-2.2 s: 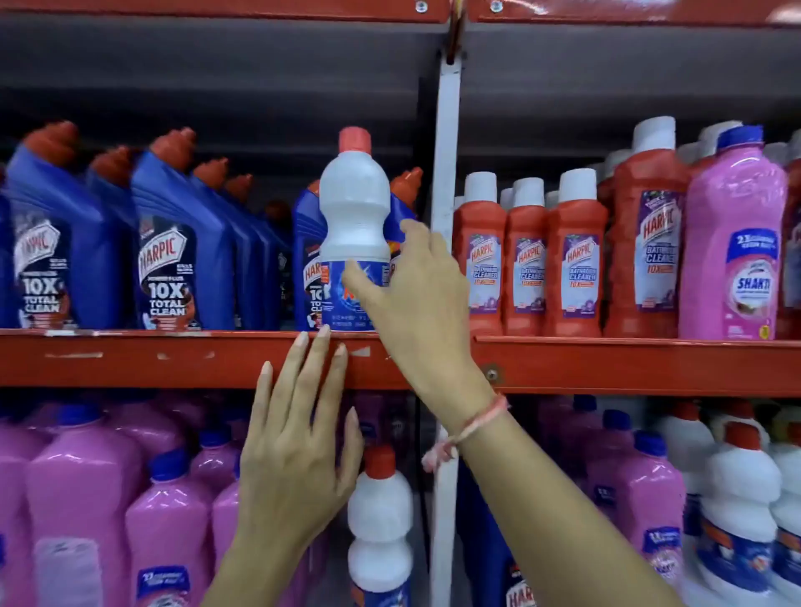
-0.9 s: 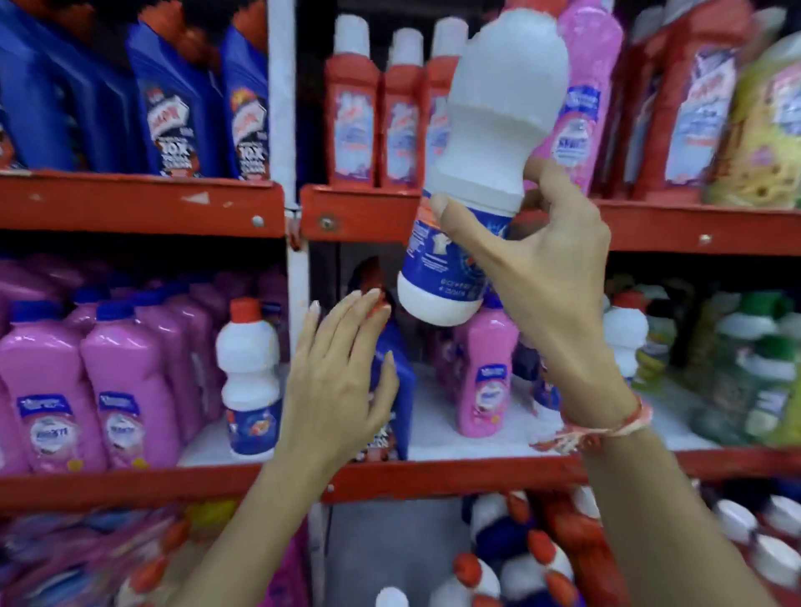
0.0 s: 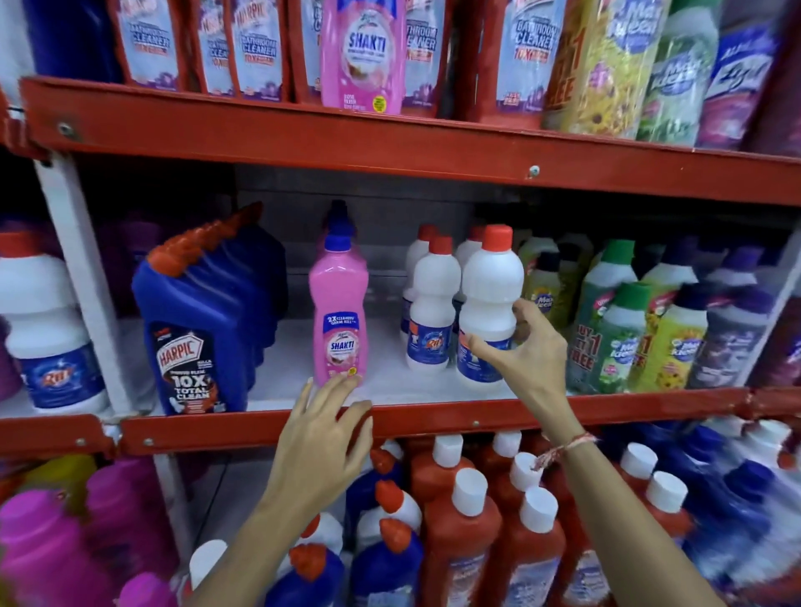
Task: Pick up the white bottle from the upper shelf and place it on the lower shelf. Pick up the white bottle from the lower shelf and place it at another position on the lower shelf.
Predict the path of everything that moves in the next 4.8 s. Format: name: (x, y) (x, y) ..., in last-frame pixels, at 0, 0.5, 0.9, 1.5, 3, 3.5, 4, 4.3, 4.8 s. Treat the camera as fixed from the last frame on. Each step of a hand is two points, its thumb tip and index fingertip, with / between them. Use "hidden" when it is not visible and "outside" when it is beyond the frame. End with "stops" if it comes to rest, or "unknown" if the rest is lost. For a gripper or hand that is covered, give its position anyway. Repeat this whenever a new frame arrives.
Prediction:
white bottle with red cap: (489, 307) (512, 326) stops
white bottle with red cap: (44, 325) (44, 325) (44, 325) (44, 325) outside (218, 310) (431, 305) (437, 322) (434, 328)
left hand: (364, 423)/(364, 414) (371, 418)/(367, 410) (355, 439)/(357, 407) (165, 457)/(183, 424) outside/(4, 430) (175, 425)/(188, 395) (318, 416)/(319, 392) (321, 419)/(318, 410) (314, 391)/(309, 372)
right hand: (469, 336)/(500, 303) (494, 356)/(515, 327) (501, 348)/(544, 311) (257, 358)/(251, 340) outside/(15, 292) (185, 350)/(223, 301) (406, 333)/(445, 300) (417, 344)/(444, 321) (441, 305)/(471, 282)

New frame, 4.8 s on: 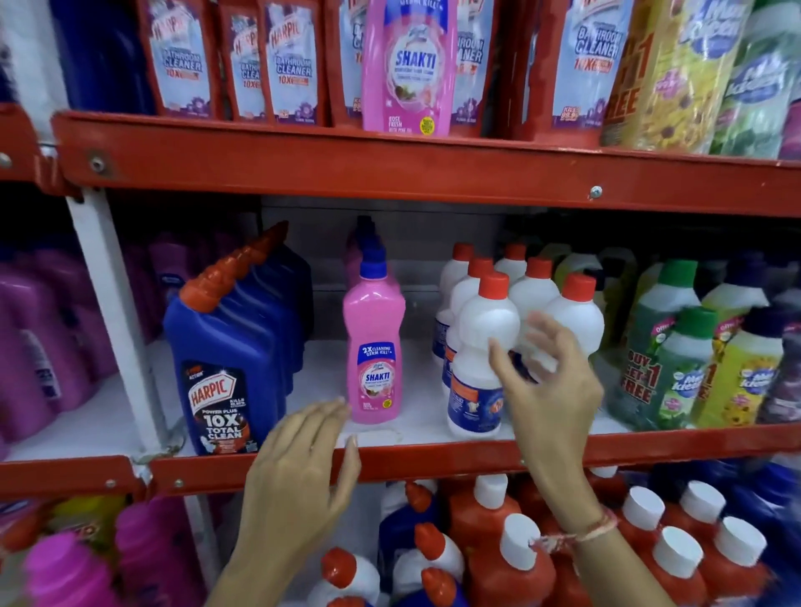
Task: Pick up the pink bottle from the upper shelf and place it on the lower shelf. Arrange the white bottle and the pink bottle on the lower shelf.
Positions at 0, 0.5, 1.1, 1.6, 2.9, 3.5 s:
pink Shakti bottle with blue cap: (409, 44) (409, 44) outside (437, 232) (395, 364) (395, 364)
left hand: (355, 437)/(347, 412) (282, 241)/(264, 166) (280, 260)/(266, 184) (284, 256)/(262, 182) (383, 333)/(375, 285) (544, 383)/(540, 377)
right hand: (492, 342)/(523, 315) (377, 54)/(461, 5) outside (377, 281)/(464, 230) (431, 384)/(450, 356) (634, 343)/(572, 346)

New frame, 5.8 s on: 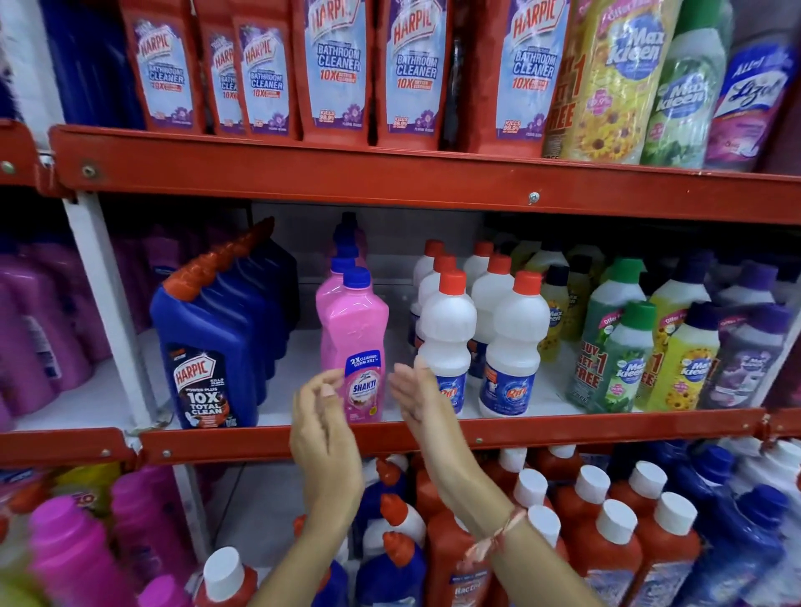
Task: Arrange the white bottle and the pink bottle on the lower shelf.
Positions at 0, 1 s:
left hand: (328, 383)/(345, 371) (292, 367)/(324, 362)
right hand: (412, 362)/(391, 366) (382, 360)/(354, 378)

